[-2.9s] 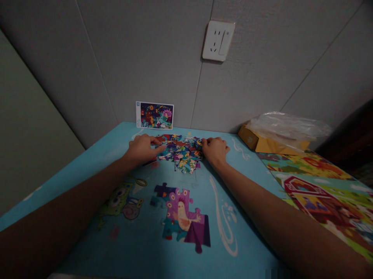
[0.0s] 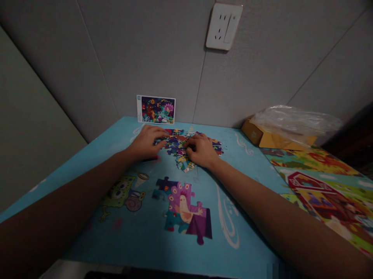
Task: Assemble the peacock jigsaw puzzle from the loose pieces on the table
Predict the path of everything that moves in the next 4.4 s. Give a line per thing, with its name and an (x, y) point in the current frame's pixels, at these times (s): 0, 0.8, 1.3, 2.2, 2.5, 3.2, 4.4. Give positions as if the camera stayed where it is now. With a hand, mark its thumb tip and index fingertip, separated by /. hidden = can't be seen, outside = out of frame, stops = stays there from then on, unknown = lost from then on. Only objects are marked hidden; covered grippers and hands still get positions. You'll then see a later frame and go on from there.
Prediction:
left hand: (166, 142)/(170, 138) (171, 149)/(173, 141) (168, 145)/(165, 142) (167, 145)/(167, 142) (165, 144)/(162, 146) (161, 125)/(166, 132) (164, 131)/(164, 127)
right hand: (188, 149)/(184, 148) (190, 148)/(186, 149) (191, 145)/(188, 147) (184, 138)/(186, 129) (178, 141)/(180, 136) (162, 136)/(158, 132) (175, 133)/(173, 133)

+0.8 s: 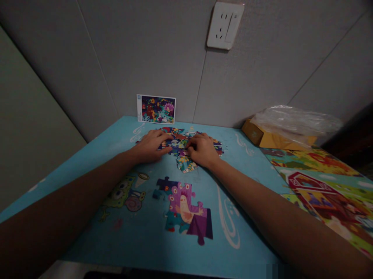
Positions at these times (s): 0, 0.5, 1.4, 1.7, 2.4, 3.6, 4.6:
dark blue puzzle piece with yellow squiggle: hidden hidden hidden hidden hidden (179, 133) (183, 157)
left hand: (171, 149)/(173, 140) (168, 145)/(165, 142) (167, 145)/(167, 142) (165, 144)/(163, 146) (162, 125)/(166, 131) (164, 131)/(164, 127) (182, 153)/(174, 162)
right hand: (190, 148)/(187, 148) (191, 145)/(188, 146) (185, 137)/(186, 129) (178, 140)/(180, 135) (162, 136)/(158, 132) (175, 133)/(174, 133) (186, 150)/(185, 155)

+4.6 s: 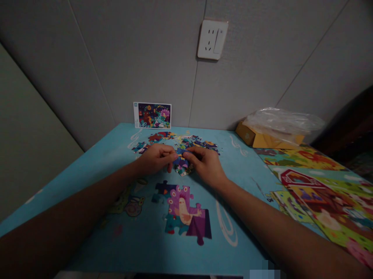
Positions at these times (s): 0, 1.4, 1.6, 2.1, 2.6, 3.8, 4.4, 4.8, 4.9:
dark blue puzzle piece with yellow squiggle: (181, 160) (179, 174) (179, 173) (178, 180) (178, 183) (176, 182) (175, 179) stops
assembled peacock puzzle section: (183, 211) (183, 211) (183, 211) (182, 222) (182, 222) (179, 217) stops
left hand: (180, 157)/(172, 165) (176, 166)/(178, 172) (176, 165)/(182, 162) (175, 186)/(167, 183) (174, 188)/(160, 181) (175, 175)/(162, 174) (182, 174)/(190, 171) (179, 165)/(180, 157) (179, 168)/(179, 157)
right hand: (183, 153)/(182, 158) (184, 171)/(191, 176) (184, 170)/(191, 175) (181, 180)/(186, 182) (180, 186)/(182, 175) (187, 202)/(193, 198) (198, 153)/(203, 149) (196, 159)/(194, 154) (191, 163)/(190, 155)

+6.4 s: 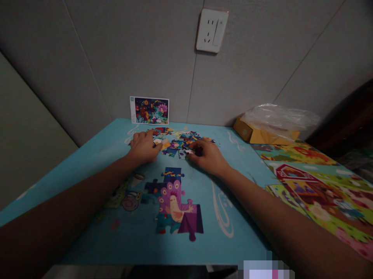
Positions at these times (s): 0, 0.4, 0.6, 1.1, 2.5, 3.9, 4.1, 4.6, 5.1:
green and yellow patterned puzzle piece: (189, 153) (195, 140) (201, 139) hidden hidden hidden hidden hidden hidden
left hand: (161, 143)/(155, 133) (162, 144)/(158, 133) (163, 144)/(158, 134) (169, 149)/(171, 139) (169, 153)/(176, 147) (168, 152)/(173, 145) (168, 152)/(173, 145) (169, 152)/(176, 145) (173, 159)/(180, 150)
right hand: (191, 155)/(190, 148) (200, 140)/(202, 140) (206, 138)/(205, 137) (193, 149)/(191, 139) (188, 152)/(185, 143) (189, 148)/(190, 134) (194, 149)/(197, 136) (188, 155)/(188, 138) (187, 156)/(183, 139)

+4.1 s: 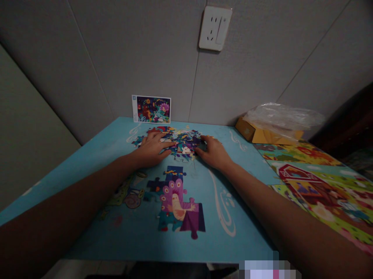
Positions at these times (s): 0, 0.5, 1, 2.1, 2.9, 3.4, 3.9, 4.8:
left hand: (170, 151)/(175, 144) (171, 151)/(178, 144) (175, 157)/(182, 149) (176, 152)/(177, 143) (164, 138)/(165, 134) (168, 143)/(168, 140) (168, 143)/(168, 141) (177, 145)/(177, 143)
right hand: (195, 148)/(199, 135) (189, 154)/(189, 137) (189, 155)/(185, 138) unknown

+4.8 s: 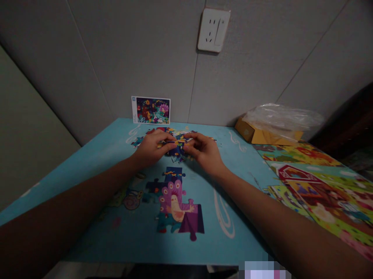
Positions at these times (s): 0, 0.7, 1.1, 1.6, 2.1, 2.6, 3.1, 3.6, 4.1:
pink peacock feather puzzle piece: hidden (189, 144) (180, 145) (188, 164) (189, 184) (187, 189) (187, 191) stops
left hand: (176, 146)/(176, 143) (165, 140)/(164, 137) (177, 146)/(177, 146) (178, 157)/(179, 163) (178, 175)/(183, 176) (178, 175)/(181, 177) (176, 177)/(182, 175) (177, 177)/(183, 175) (177, 157)/(181, 159)
right hand: (182, 147)/(182, 139) (193, 142)/(195, 137) (185, 145)/(189, 137) (188, 155)/(188, 158) (189, 174)/(185, 173) (190, 189)/(181, 178) (188, 191)/(190, 186) (188, 194)/(191, 178) (184, 178)/(187, 175)

